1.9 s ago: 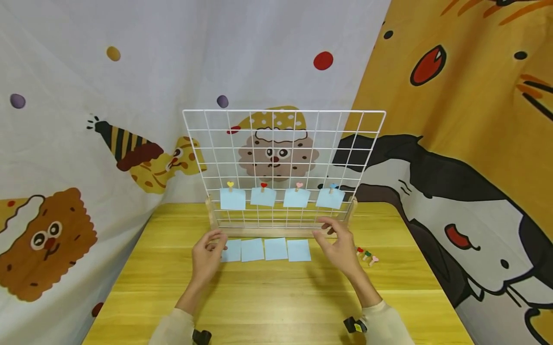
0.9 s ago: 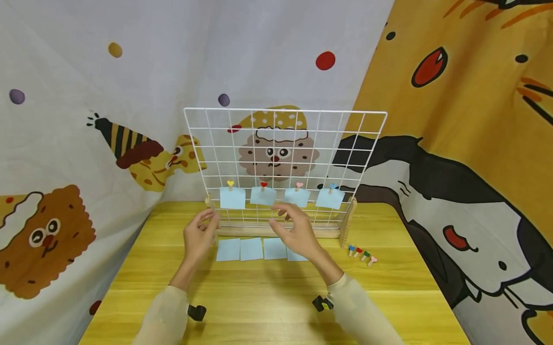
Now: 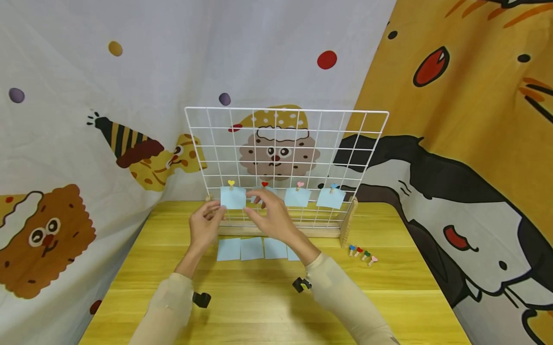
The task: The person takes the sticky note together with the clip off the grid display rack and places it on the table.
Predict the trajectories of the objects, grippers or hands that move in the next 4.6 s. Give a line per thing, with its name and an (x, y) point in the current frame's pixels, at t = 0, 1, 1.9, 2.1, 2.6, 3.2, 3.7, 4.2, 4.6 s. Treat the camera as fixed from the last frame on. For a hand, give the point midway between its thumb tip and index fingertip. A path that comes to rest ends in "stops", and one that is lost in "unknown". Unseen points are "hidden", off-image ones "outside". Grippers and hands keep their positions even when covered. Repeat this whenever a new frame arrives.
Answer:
right hand: (247, 203) (231, 189) (230, 187) (229, 186) (231, 186) (232, 186) stops

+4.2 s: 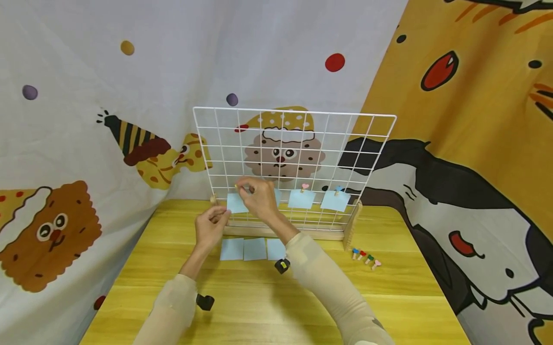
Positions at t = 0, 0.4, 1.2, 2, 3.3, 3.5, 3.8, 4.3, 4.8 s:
light blue sticky note: (237, 203) (237, 205) (235, 215) (233, 227) (229, 257) (229, 262) (227, 265) (227, 270) (230, 273)
yellow heart clip: (238, 187) (239, 188) (244, 199) (262, 217) (312, 239) (322, 241) (335, 245) (358, 252) (373, 261)
left hand: (230, 211) (228, 213) (226, 224) (223, 237) (220, 268) (220, 273) (218, 276) (216, 282) (218, 283)
right hand: (239, 187) (240, 189) (246, 198) (261, 218) (314, 239) (324, 241) (338, 244) (363, 252) (378, 261)

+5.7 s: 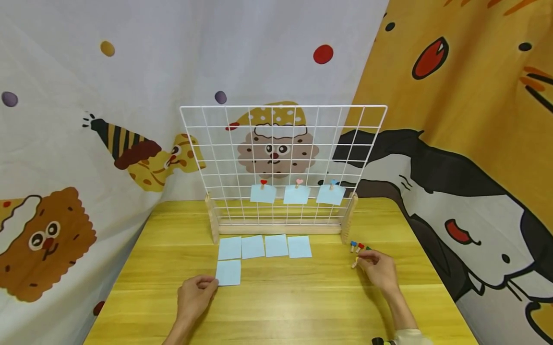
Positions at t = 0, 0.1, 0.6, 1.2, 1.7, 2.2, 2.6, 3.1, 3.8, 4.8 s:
left hand: (217, 283) (217, 283) (217, 283) (217, 283) (217, 283) (217, 283) (217, 283) (215, 282) (216, 254) (245, 216)
right hand: (361, 259) (359, 259) (355, 261) (355, 260) (356, 260) (355, 259) (355, 259) (354, 254) (341, 238) (294, 211)

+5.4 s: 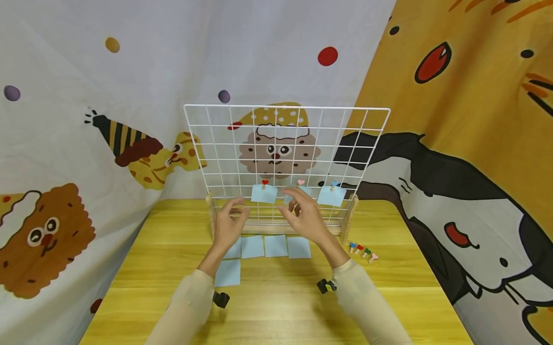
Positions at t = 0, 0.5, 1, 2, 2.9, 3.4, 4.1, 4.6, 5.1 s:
light blue sticky note: (264, 194) (264, 194) (264, 194) (261, 193) (261, 196) (260, 202) (248, 222) (248, 243) (251, 264)
red heart clip: (264, 183) (264, 183) (264, 183) (264, 184) (265, 184) (272, 188) (301, 210) (327, 230) (346, 248)
left hand: (248, 204) (252, 201) (254, 201) (255, 202) (254, 205) (251, 213) (239, 233) (237, 253) (241, 273)
right hand: (281, 200) (271, 194) (264, 188) (264, 184) (265, 182) (273, 188) (302, 210) (329, 231) (348, 248)

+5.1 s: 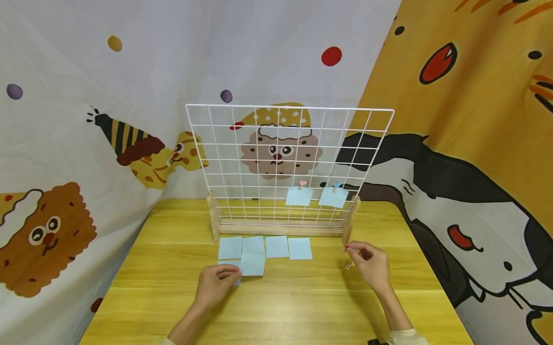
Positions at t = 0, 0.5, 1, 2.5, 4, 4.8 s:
red heart clip: (347, 249) (360, 256) (364, 262) (355, 267) stops
left hand: (242, 273) (244, 280) (246, 281) (246, 283) (244, 283) (255, 251)
right hand: (350, 249) (363, 256) (367, 263) (360, 265) (361, 260) (353, 231)

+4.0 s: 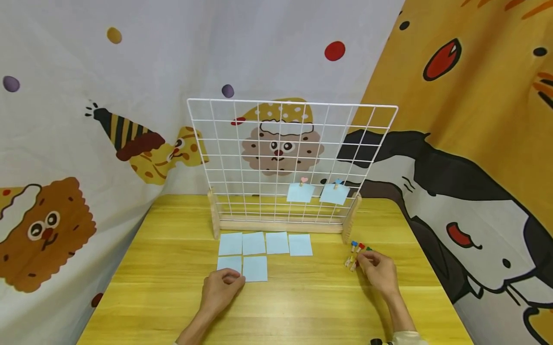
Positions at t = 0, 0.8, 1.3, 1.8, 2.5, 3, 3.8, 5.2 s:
left hand: (244, 280) (256, 248) (274, 229) (280, 214) (286, 206) (291, 203) stops
right hand: (361, 256) (354, 228) (332, 209) (318, 197) (307, 185) stops

